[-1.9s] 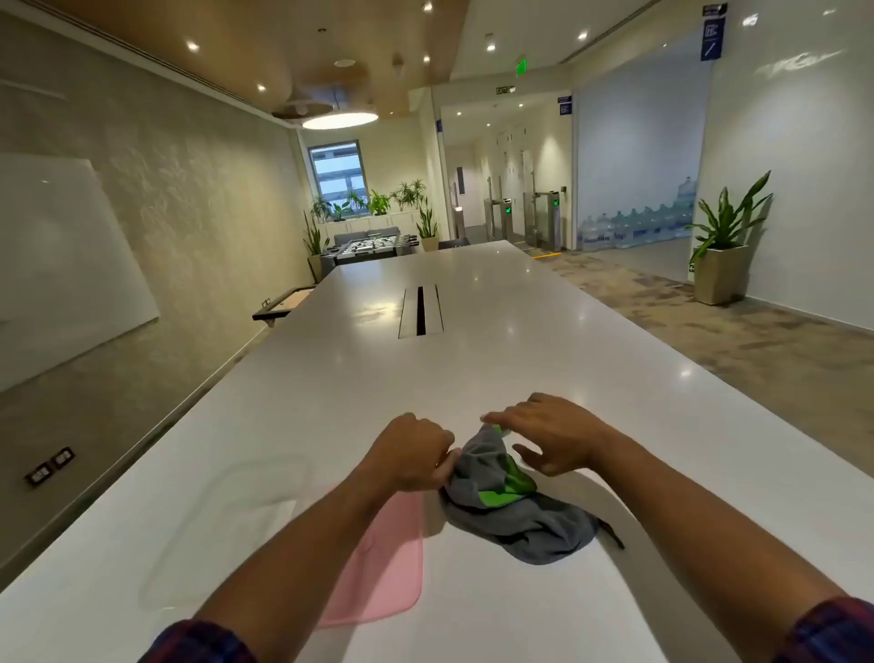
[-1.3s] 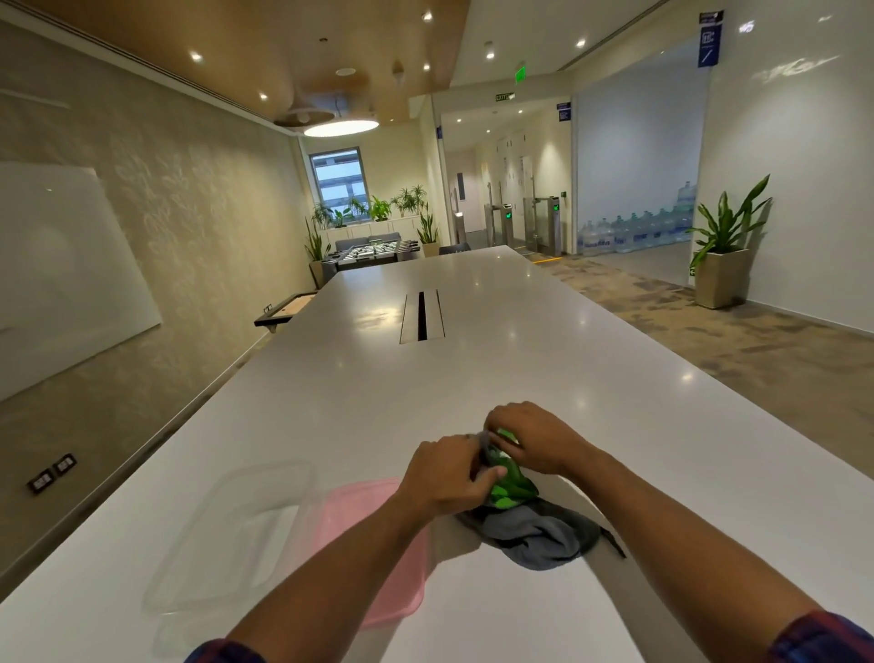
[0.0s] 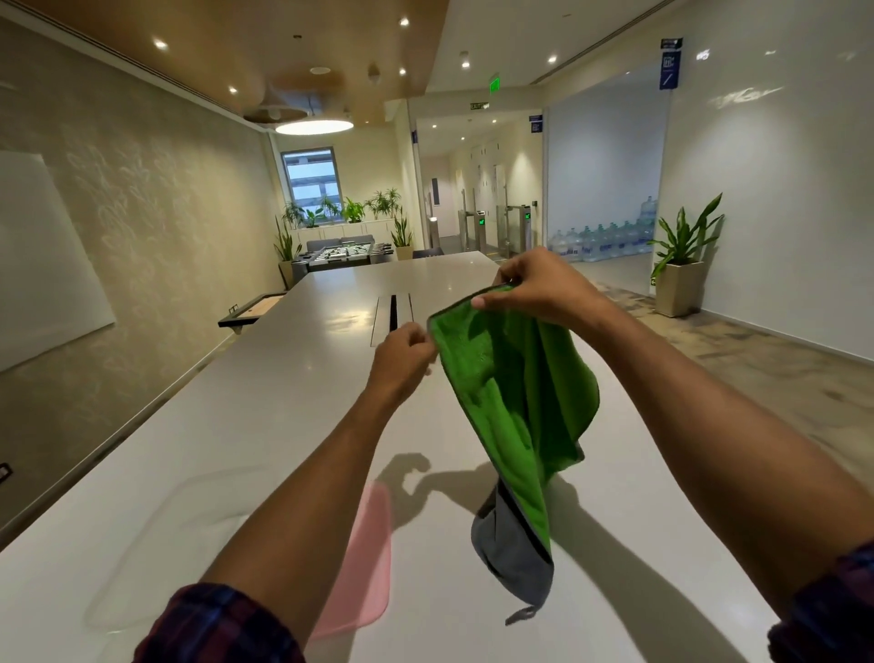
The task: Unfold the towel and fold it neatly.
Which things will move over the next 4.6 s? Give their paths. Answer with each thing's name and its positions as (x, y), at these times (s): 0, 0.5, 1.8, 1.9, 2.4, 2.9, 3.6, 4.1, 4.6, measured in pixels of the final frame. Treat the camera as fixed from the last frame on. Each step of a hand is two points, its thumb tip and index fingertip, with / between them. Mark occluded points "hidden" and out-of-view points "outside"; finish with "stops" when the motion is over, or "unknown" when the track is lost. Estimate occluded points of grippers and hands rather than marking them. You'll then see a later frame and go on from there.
green and grey towel: (519, 431) (517, 414) (506, 476) (506, 481) (508, 527) (508, 527) (489, 497) (480, 458) (489, 487)
left hand: (431, 351)/(432, 355) (456, 324)/(466, 318) (436, 533)/(443, 527) (439, 544)/(443, 536) (471, 469)/(454, 464) (447, 477)/(417, 461) (411, 442)/(411, 434) (412, 389)/(404, 382) (415, 483)/(402, 467)
right hand: (472, 304)/(494, 305) (517, 347)/(511, 324) (578, 492)/(565, 481) (581, 498)/(569, 488) (530, 448)/(529, 434) (515, 435)/(518, 424) (523, 420)/(516, 416) (520, 373)/(521, 370) (547, 462)/(549, 451)

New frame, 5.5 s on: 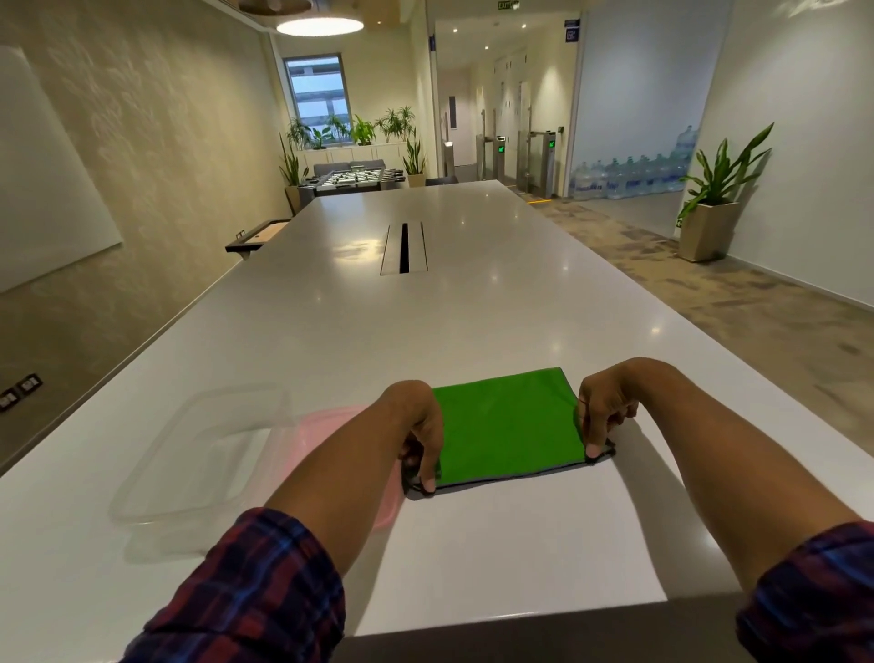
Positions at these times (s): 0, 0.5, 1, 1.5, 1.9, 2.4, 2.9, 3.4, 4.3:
green and grey towel: (508, 429) (502, 423) (502, 423) (502, 423) (497, 409) (486, 409) (450, 424) (445, 422) (464, 413)
left hand: (422, 487)/(409, 467) (464, 432)/(452, 427) (494, 421)/(455, 388) (471, 397)/(421, 372) (472, 399)/(422, 374) (452, 387)/(425, 385) (396, 353)/(401, 372) (416, 384)/(413, 356) (449, 390)/(430, 365)
right hand: (599, 459)/(599, 445) (521, 405)/(534, 403) (483, 398)/(485, 375) (522, 368)/(537, 353) (538, 365)/(567, 379) (500, 359)/(520, 356) (415, 391)/(416, 364) (442, 394)/(438, 368) (472, 386)/(471, 371)

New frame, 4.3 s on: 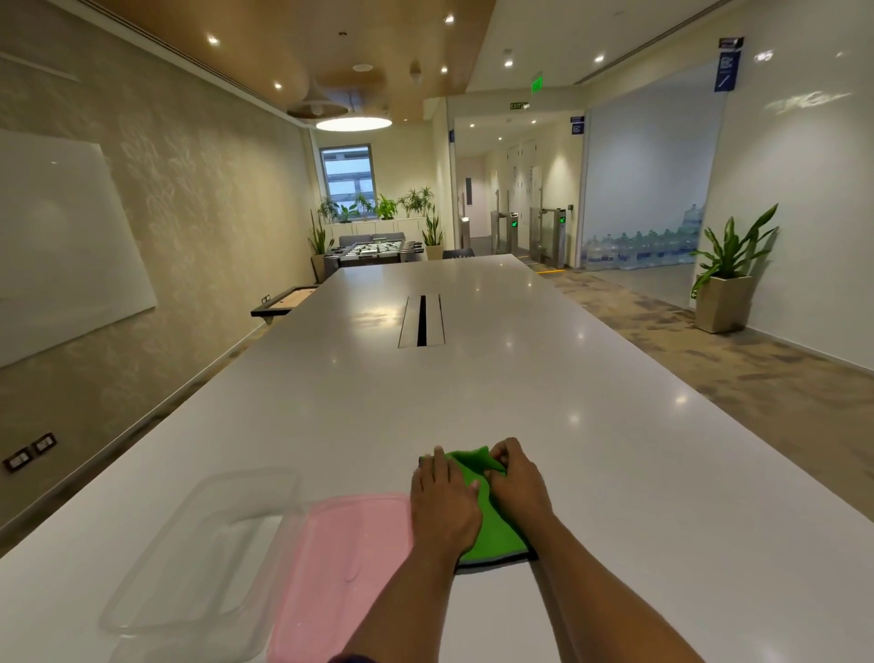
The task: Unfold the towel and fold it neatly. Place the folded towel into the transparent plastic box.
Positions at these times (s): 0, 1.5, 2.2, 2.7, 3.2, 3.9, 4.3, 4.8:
green and grey towel: (485, 513) (480, 511) (488, 513) (410, 469) (258, 499) (237, 565) (250, 509) (264, 490)
left hand: (468, 480)/(448, 451) (465, 488)/(454, 472) (476, 489)/(457, 485) (406, 411)/(387, 416) (260, 452)/(223, 461) (265, 526)/(244, 521) (278, 526)/(271, 527) (290, 514)/(288, 513)
right hand: (492, 477)/(492, 461) (480, 478)/(478, 462) (475, 471)/(500, 471) (398, 407)/(422, 407) (280, 474)/(276, 443) (279, 497)/(279, 508) (285, 501)/(284, 472) (314, 472)/(313, 475)

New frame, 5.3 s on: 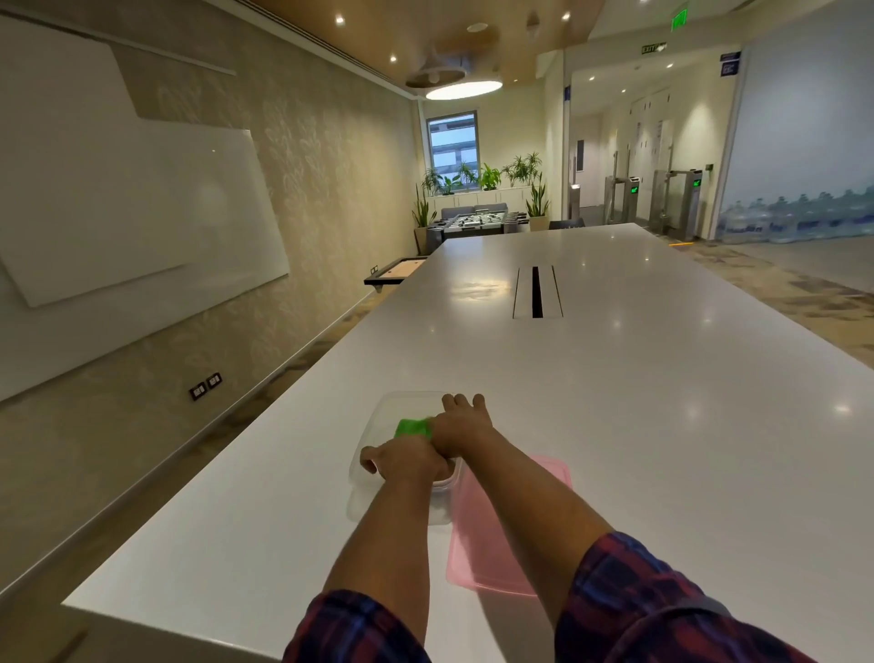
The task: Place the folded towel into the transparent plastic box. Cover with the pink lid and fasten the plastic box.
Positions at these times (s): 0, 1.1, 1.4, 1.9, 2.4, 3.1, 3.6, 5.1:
green and grey towel: (411, 435) (423, 451) stops
pink plastic lid: (489, 533) (489, 533) (549, 539) (567, 457) (497, 373) (413, 431) (417, 444) (431, 428)
transparent plastic box: (399, 454) (399, 454) (399, 454) (399, 454) (399, 454) (399, 454) (399, 454) (429, 468)
left hand: (434, 461)/(420, 467) (522, 466)/(516, 447) (520, 477)/(516, 455) (537, 401)/(506, 374) (439, 348)/(424, 366) (395, 416)/(361, 434) (402, 425)/(365, 436) (365, 423)/(361, 446)
right hand: (442, 436)/(439, 424) (538, 461)/(557, 453) (575, 464)/(572, 468) (577, 367)/(568, 357) (509, 365)/(502, 349) (449, 460)/(425, 441) (448, 477)/(432, 451) (459, 477)/(439, 456)

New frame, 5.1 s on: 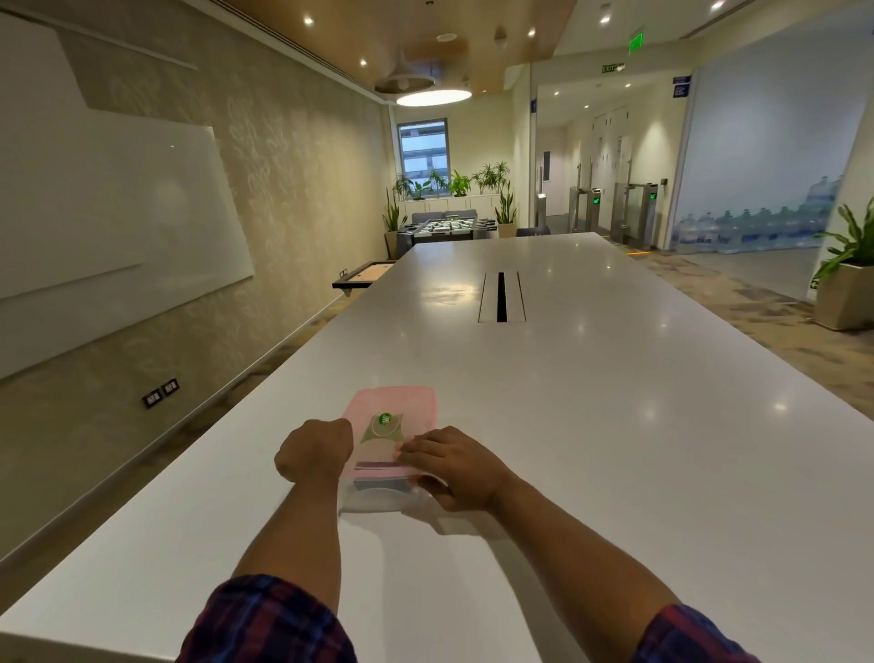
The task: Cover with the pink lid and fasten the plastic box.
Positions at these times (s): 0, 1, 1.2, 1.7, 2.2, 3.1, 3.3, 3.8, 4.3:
green and grey towel: (381, 444) (381, 444) (381, 444) (381, 444) (381, 444) (381, 444) (396, 440) (399, 434) (424, 399)
pink plastic lid: (388, 429) (397, 432) (396, 433) (398, 432) (392, 434) (395, 432) (394, 430) (399, 420) (425, 385)
transparent plastic box: (382, 468) (398, 464) (398, 466) (401, 457) (395, 450) (403, 450) (402, 450) (403, 447) (426, 407)
left hand: (326, 427)/(322, 451) (371, 413)/(353, 412) (383, 415)/(362, 407) (380, 389)/(365, 395) (374, 387)/(357, 406) (372, 383)/(358, 396) (367, 391)/(361, 398) (378, 407)/(367, 402) (413, 421)/(407, 391)
right hand: (419, 478)/(400, 458) (412, 463)/(406, 449) (429, 405)/(421, 400) (429, 403)/(427, 396) (425, 389)/(438, 391) (434, 385)/(451, 388) (422, 405)/(435, 405) (425, 463)/(423, 435) (458, 420)/(448, 400)

